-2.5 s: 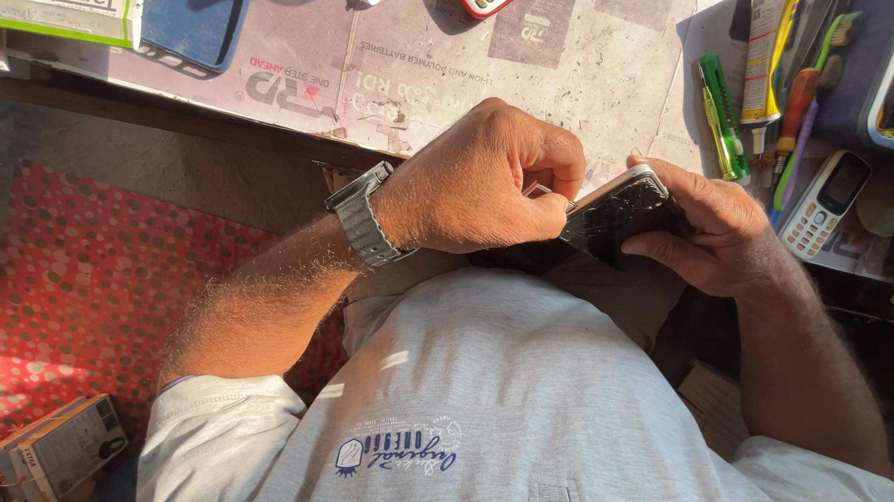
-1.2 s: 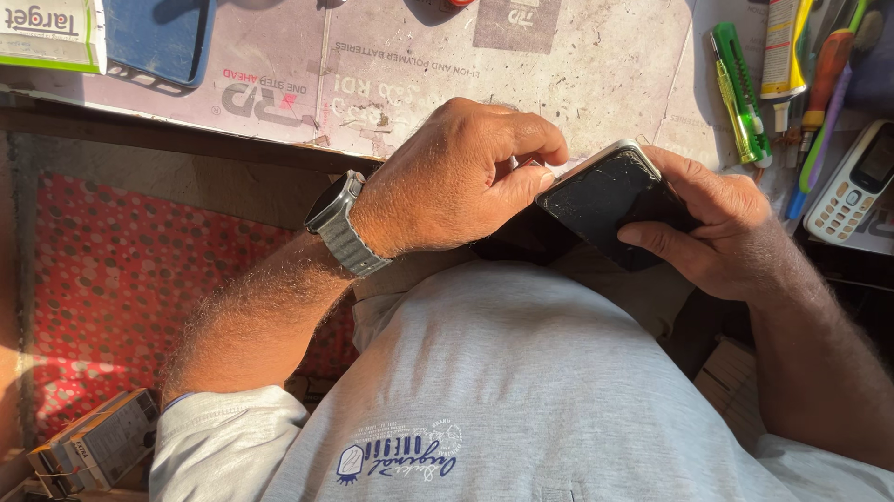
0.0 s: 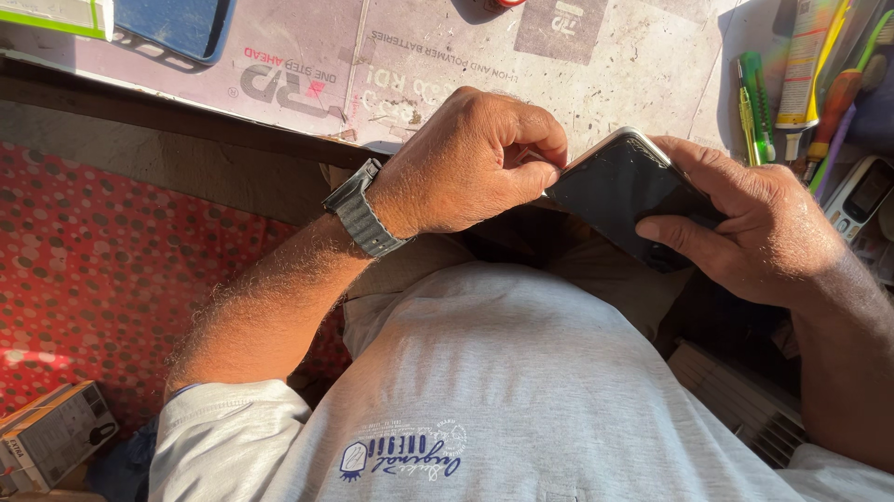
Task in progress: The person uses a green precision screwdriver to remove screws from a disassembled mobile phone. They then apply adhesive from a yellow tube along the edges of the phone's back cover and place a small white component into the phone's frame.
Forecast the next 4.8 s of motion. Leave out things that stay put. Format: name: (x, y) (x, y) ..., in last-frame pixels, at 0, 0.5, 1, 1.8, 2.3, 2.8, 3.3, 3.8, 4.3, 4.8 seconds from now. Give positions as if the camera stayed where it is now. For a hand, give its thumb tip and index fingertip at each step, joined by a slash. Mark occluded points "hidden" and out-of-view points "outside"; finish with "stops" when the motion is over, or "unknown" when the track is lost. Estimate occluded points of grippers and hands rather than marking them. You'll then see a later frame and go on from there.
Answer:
smartphone with cracked screen and open back: (629, 199) (625, 197) (627, 194) (626, 191) (625, 190) (629, 198) (622, 210) (630, 196) (627, 188) (630, 168)
thin metal pin tool: hidden hidden hidden (552, 154) (550, 157) (552, 171) (554, 184) (562, 146) (574, 128) hidden
left hand: (555, 171)/(559, 160) (545, 167)/(553, 160) (554, 161)/(562, 154) (542, 150)/(548, 150) (543, 150)/(549, 156) (551, 182)/(564, 176) (559, 202)/(560, 187) (563, 159)/(560, 115) (578, 187)/(568, 105) (592, 144)/(593, 90)
right hand: (652, 235)/(664, 146) (645, 231)/(654, 146) (647, 229)/(657, 144) (647, 225)/(658, 141) (648, 227)/(656, 143) (644, 234)/(645, 152) (637, 242)/(637, 165) (638, 229)/(646, 146) (632, 219)/(644, 138) (628, 196)/(651, 112)

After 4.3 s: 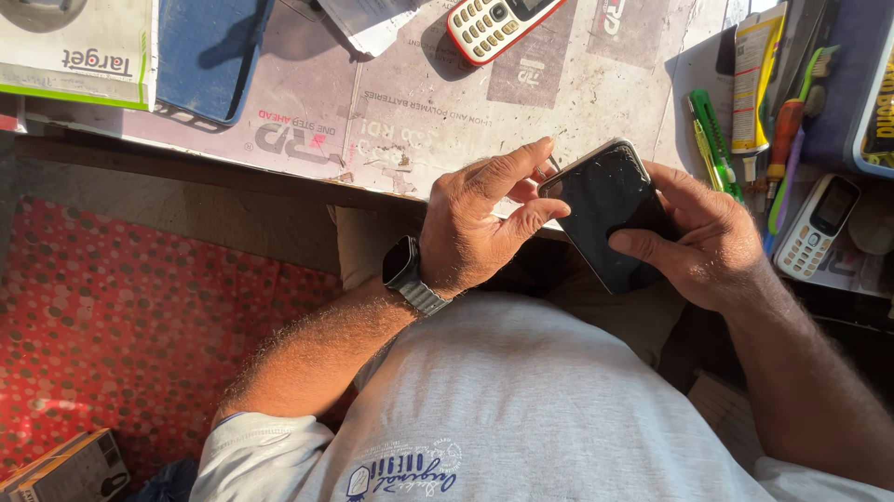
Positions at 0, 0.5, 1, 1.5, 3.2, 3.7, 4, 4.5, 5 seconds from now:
smartphone with cracked screen and open back: (610, 215) (612, 196) (631, 183) (568, 78) (431, 108) (557, 141) (534, 111) (536, 100) (530, 101)
gray phone back cover: hidden hidden hidden hidden outside (730, 96) (698, 111) (633, 145) (633, 145)
left hand: (563, 215)/(546, 143) (572, 176)/(567, 130) (586, 180)/(579, 127) (600, 143)/(540, 39) (420, 67)/(448, 54) (574, 118)/(552, 76) (545, 95)/(515, 42) (593, 127)/(584, 71) (585, 130)/(590, 86)
right hand: (621, 243)/(624, 169) (614, 222)/(628, 146) (623, 215)/(660, 139) (583, 140)/(597, 66) outside (831, 29)/(824, 31) (779, 36)/(783, 32) (710, 94)/(756, 63) (680, 125)/(724, 82)

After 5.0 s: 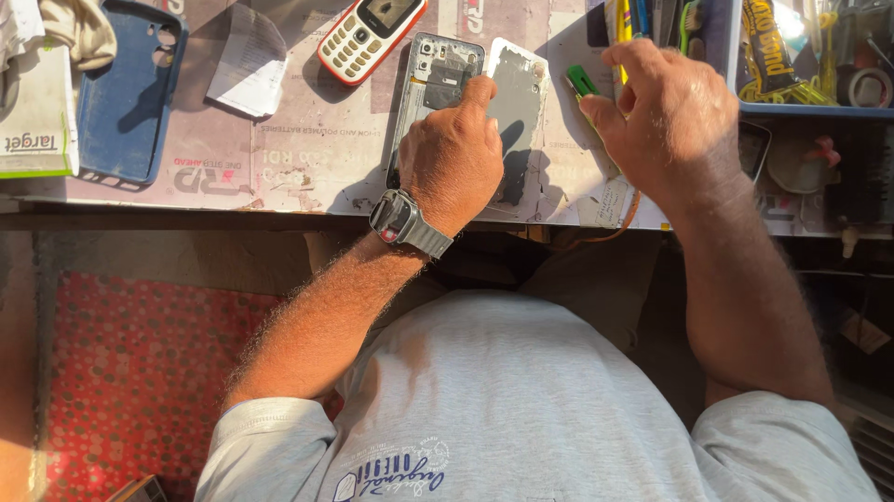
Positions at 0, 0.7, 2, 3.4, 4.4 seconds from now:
gray phone back cover: (511, 123) (511, 123) (511, 123) (511, 123) (496, 157)
yellow adhesive tube: (622, 42) (684, 83) (632, 182) (727, 228) (694, 153)
small white tube cap: hidden (674, 194) (501, 218) (549, 183) (562, 126)
left hand: (497, 123)/(489, 82) (472, 144)/(434, 96) (526, 231)/(515, 197) (550, 189)/(535, 182) (478, 223)/(488, 178)
right hand: (589, 102)/(617, 52) (675, 106)/(665, 72) (599, 207)/(613, 166) (681, 230)/(689, 197) (640, 159)/(652, 124)

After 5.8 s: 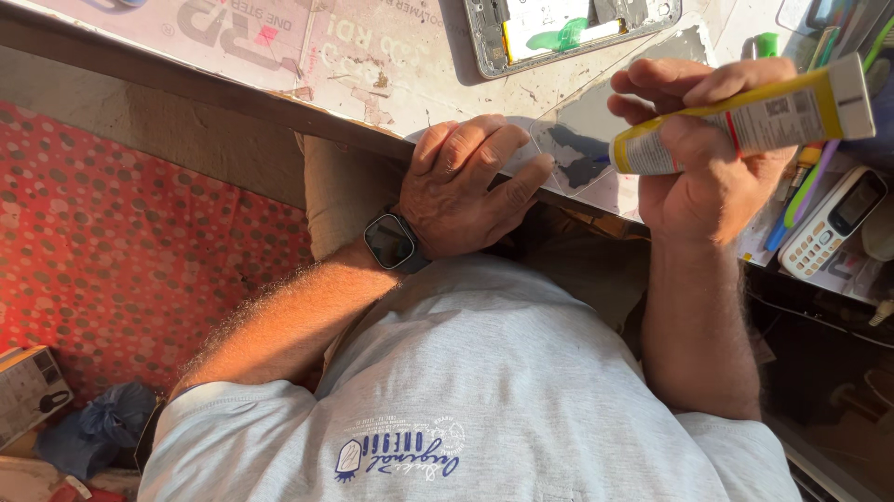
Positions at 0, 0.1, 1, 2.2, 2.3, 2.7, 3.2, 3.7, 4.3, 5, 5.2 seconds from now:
yellow adhesive tube: (738, 123) (751, 106) (697, 165) (714, 123) (706, 132) (697, 138) (698, 143) (699, 152) (691, 136) (706, 111) (695, 118)
right hand: (676, 119)/(711, 92) (710, 98)/(725, 83) (649, 172)/(697, 123) (733, 108)/(709, 91) (716, 117)/(700, 101) (695, 120)/(689, 114) (700, 120)/(692, 116) (698, 127)/(699, 116) (688, 116)/(685, 104) (702, 87)/(697, 81) (694, 90)/(686, 88)

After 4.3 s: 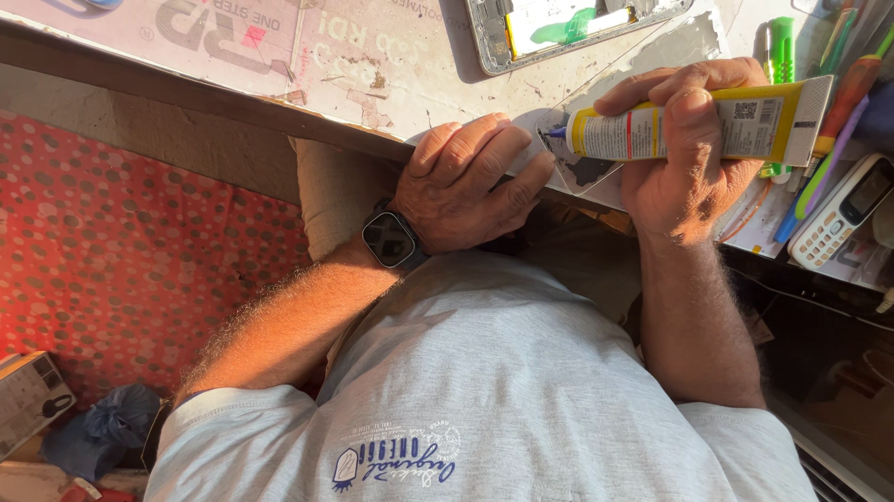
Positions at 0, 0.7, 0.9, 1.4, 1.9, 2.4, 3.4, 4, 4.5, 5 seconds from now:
yellow adhesive tube: (696, 125) (711, 99) (700, 107) (715, 96) (741, 76) (759, 55) (799, 32) (825, 13) outside outside
left hand: (520, 183)/(543, 158) (521, 187)/(548, 159) (531, 185)/(549, 156) (531, 184)/(556, 153) (534, 192)/(552, 158) (537, 187)/(545, 159) (533, 189)/(537, 160) (532, 190)/(531, 165) (531, 186)/(536, 163) (521, 189)/(530, 163)
right hand: (693, 106)/(688, 91) (708, 74)/(701, 67) (699, 77)/(690, 75) (716, 67)/(706, 63) (743, 43)/(736, 41) (766, 18)/(757, 18) outside outside outside outside

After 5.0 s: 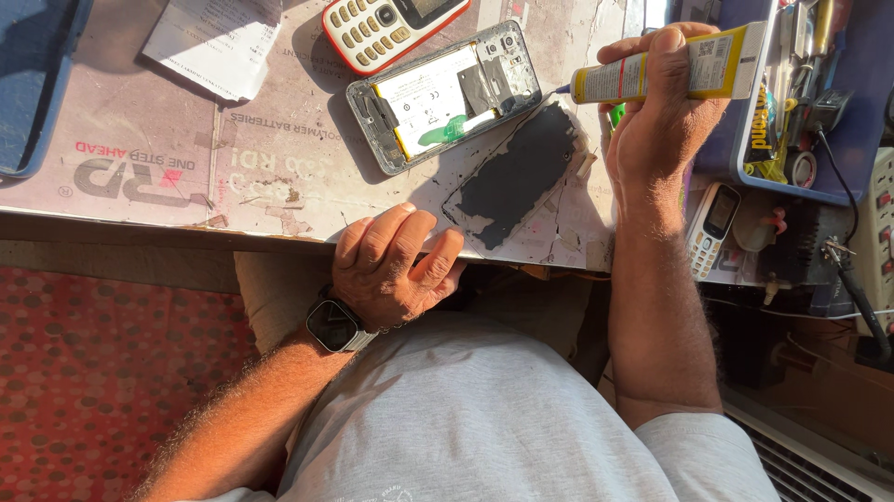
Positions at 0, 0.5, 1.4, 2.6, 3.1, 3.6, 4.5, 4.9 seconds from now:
gray phone back cover: (513, 176) (523, 167) (524, 162) (522, 162) (522, 160) (529, 159) stops
yellow adhesive tube: (665, 70) (663, 65) (676, 94) (686, 131) (686, 136) (683, 147) (681, 154) (667, 169)
left hand: (448, 255)/(451, 232) (545, 279)/(515, 196) (538, 270)/(493, 208) (512, 256)/(499, 180) (500, 240)/(497, 184) (491, 223)/(498, 187) (496, 218)/(503, 189) (495, 206)/(504, 184)
right hand: (679, 7)/(672, 9) outside (687, 30)/(674, 32) (696, 83)/(682, 89) (693, 94)/(679, 99) (684, 118)/(680, 113) (681, 128)/(678, 124) (665, 148)/(661, 141)

